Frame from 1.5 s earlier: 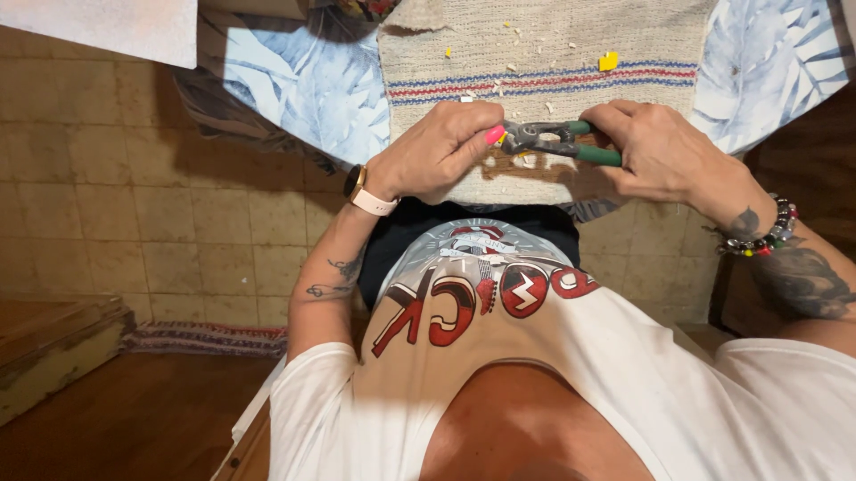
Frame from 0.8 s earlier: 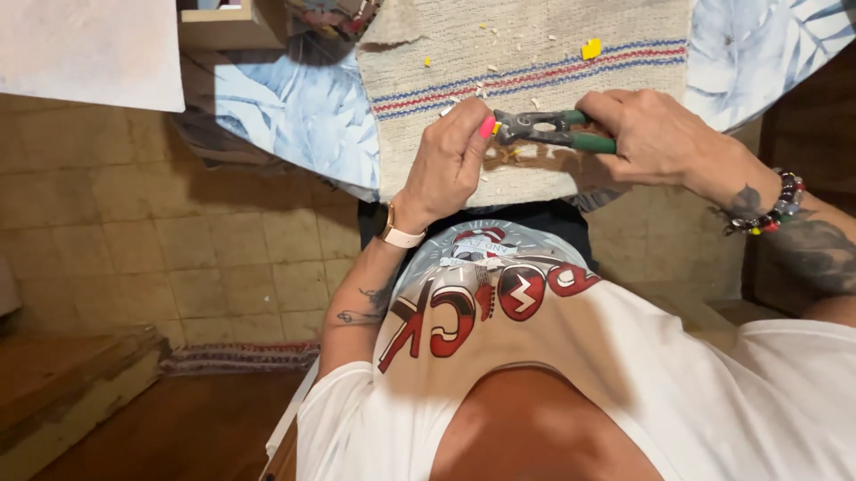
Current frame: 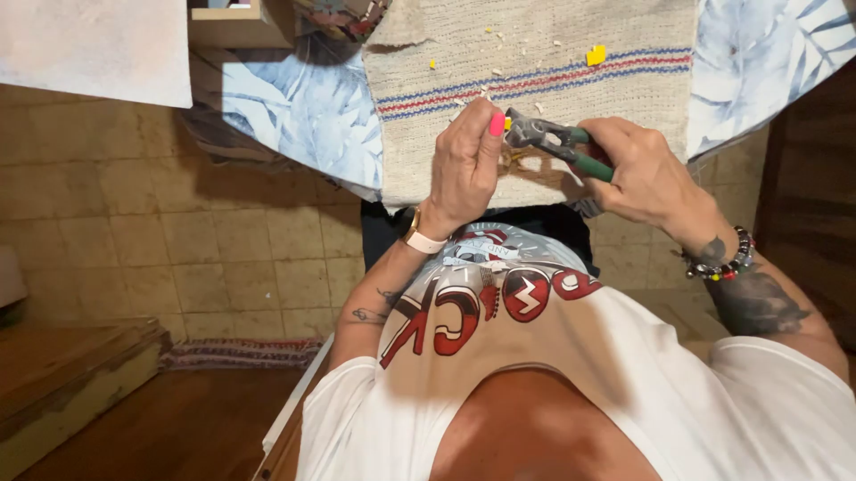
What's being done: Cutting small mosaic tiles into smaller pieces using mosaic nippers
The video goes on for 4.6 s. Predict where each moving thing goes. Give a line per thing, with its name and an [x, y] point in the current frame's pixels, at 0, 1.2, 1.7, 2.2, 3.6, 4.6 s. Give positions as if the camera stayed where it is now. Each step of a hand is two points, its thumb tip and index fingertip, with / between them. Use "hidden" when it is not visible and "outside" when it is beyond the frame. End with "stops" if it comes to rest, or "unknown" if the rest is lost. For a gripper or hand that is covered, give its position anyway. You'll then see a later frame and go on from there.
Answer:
green-handled mosaic nippers: [556, 142] [560, 145] [559, 147] [560, 148] [570, 129] [573, 130]
left hand: [495, 123]/[501, 139] [502, 126]/[508, 146] [499, 127]/[507, 150] [505, 132]/[509, 149] [492, 112]/[499, 114] [479, 101]/[513, 95]

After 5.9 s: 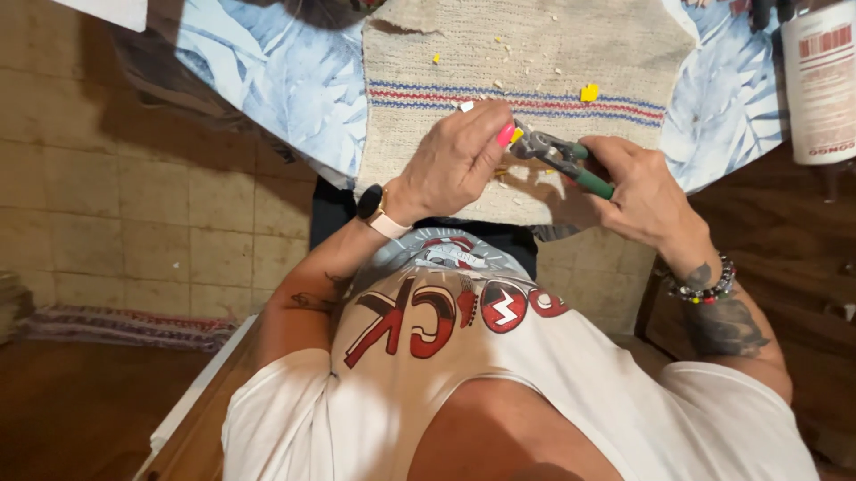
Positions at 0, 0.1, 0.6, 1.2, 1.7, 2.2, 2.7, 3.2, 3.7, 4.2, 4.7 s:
left hand: [504, 141]/[514, 139] [503, 142]/[514, 139] [499, 143]/[509, 143] [501, 135]/[505, 138] [500, 138]/[501, 145] [500, 131]/[495, 139] [505, 135]/[497, 147] stops
right hand: [577, 186]/[573, 146] [578, 192]/[573, 147] [579, 191]/[573, 153] [576, 188]/[577, 154] [582, 190]/[575, 157] [586, 183]/[586, 165] [581, 183]/[586, 169] [588, 179]/[593, 172] [588, 189]/[585, 158] [589, 192]/[585, 164] [573, 185]/[581, 166]

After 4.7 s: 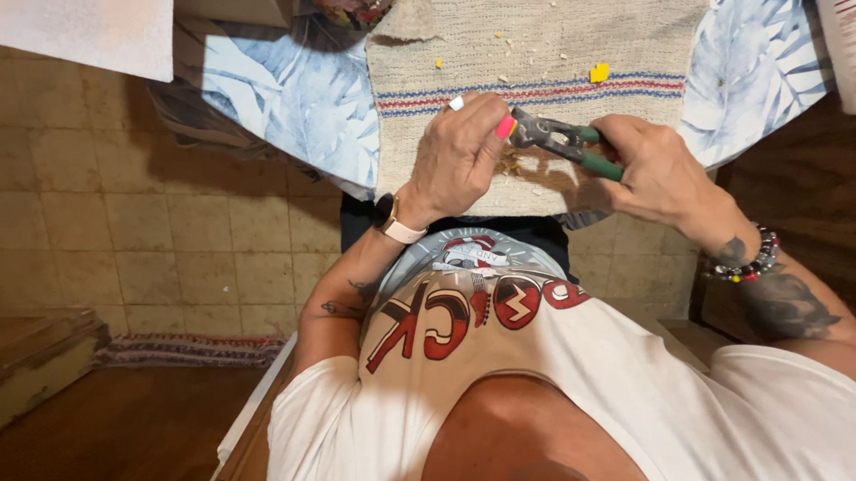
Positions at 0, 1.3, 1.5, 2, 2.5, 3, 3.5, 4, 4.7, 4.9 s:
green-handled mosaic nippers: [566, 140] [524, 164] stops
small yellow tile piece: [512, 127] [570, 7] outside outside outside outside stops
left hand: [507, 124]/[497, 140] outside/[572, 9] outside outside [550, 2]/[540, 17] [541, 1]/[542, 16] [538, 1]/[539, 18] [536, 2]/[544, 15] [541, 64]/[534, 44] [522, 116]/[530, 85]
right hand: [590, 167]/[597, 147] [579, 1]/outside outside outside outside outside outside outside [655, 75]/[660, 59] [633, 80]/[645, 55]

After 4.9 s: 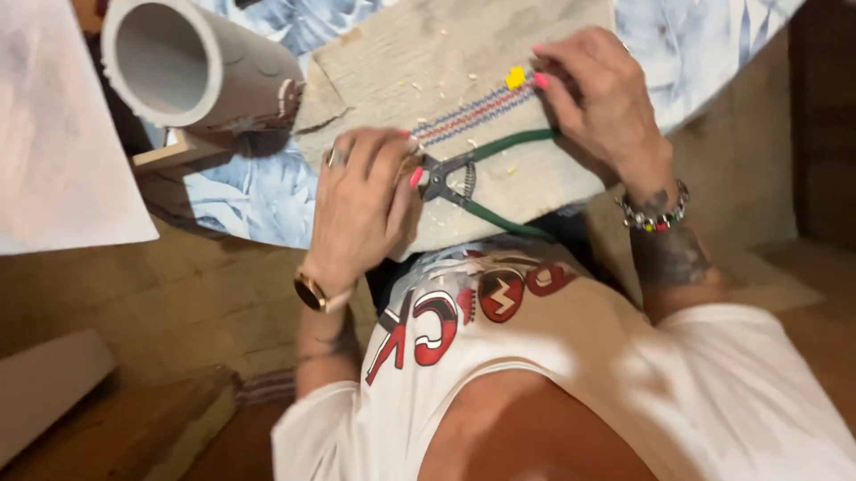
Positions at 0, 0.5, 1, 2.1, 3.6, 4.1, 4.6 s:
green-handled mosaic nippers: [473, 180] [473, 180] [473, 180] [473, 180] [538, 143] [539, 81] [523, 116]
small yellow tile piece: [518, 75] [515, 83] [578, 100] [461, 193] [418, 168] [440, 156] [415, 157]
left hand: [413, 174]/[411, 143] [439, 201]/[438, 180] [471, 200]/[472, 182] [452, 207]/[449, 196] [389, 178]/[416, 179] [424, 175]/[433, 171] [389, 171]/[391, 164]
right hand: [539, 77]/[539, 50] [521, 90]/[528, 67] [577, 103]/[591, 89] [470, 201]/[455, 188] [535, 185]/[527, 120] [518, 145]/[524, 133] [518, 155]/[514, 129]

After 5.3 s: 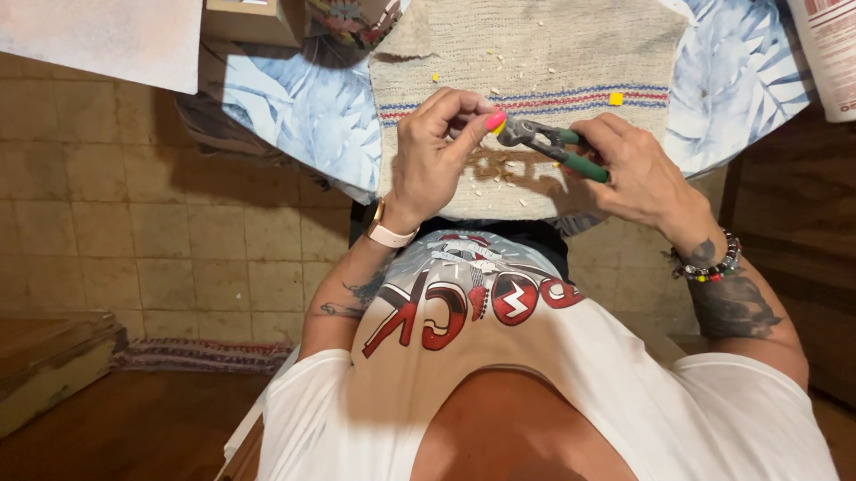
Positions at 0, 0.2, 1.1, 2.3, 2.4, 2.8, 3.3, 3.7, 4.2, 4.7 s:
green-handled mosaic nippers: [551, 142] [553, 144] [575, 143] [562, 150] stops
small yellow tile piece: [499, 128] [499, 130] [500, 113] [511, 132] [512, 132] [514, 126] [521, 131] [523, 132] [523, 119] [514, 130]
left hand: [496, 114]/[488, 114] [495, 120]/[492, 114] [501, 119]/[500, 111] [521, 116]/[508, 115] [520, 114]/[509, 113] [514, 105]/[504, 113] [514, 124]/[507, 136] [517, 125]/[511, 138] [517, 114]/[510, 129] [514, 116]/[499, 133]
right hand: [573, 174]/[568, 135] [574, 170]/[571, 141] [592, 173]/[594, 145] [585, 181]/[581, 144] [585, 179]/[580, 145] [595, 176]/[592, 164] [600, 180]/[594, 158] [599, 179]/[602, 167] [599, 169]/[604, 160] [592, 172]/[591, 148]

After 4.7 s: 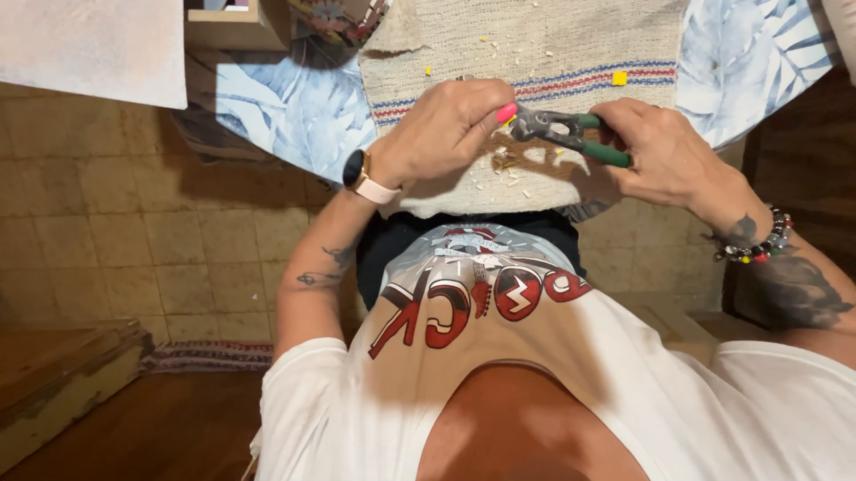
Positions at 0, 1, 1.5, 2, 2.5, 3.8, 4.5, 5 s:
small yellow tile piece: [511, 120] [511, 126] [506, 138] [508, 134] [511, 114] [518, 126] [512, 132] [507, 144]
left hand: [509, 106]/[495, 124] [503, 123]/[500, 135] [506, 129]/[491, 138] [502, 123]/[492, 133] [503, 112]/[495, 130] [510, 121]/[506, 131] [509, 124]/[491, 140] [508, 132]/[489, 131]
right hand: [597, 157]/[595, 131] [581, 172]/[585, 146] [591, 172]/[591, 142] [605, 147]/[605, 149] [586, 167]/[581, 133] [592, 171]/[587, 146] [602, 171]/[592, 138] [601, 173]/[590, 130]

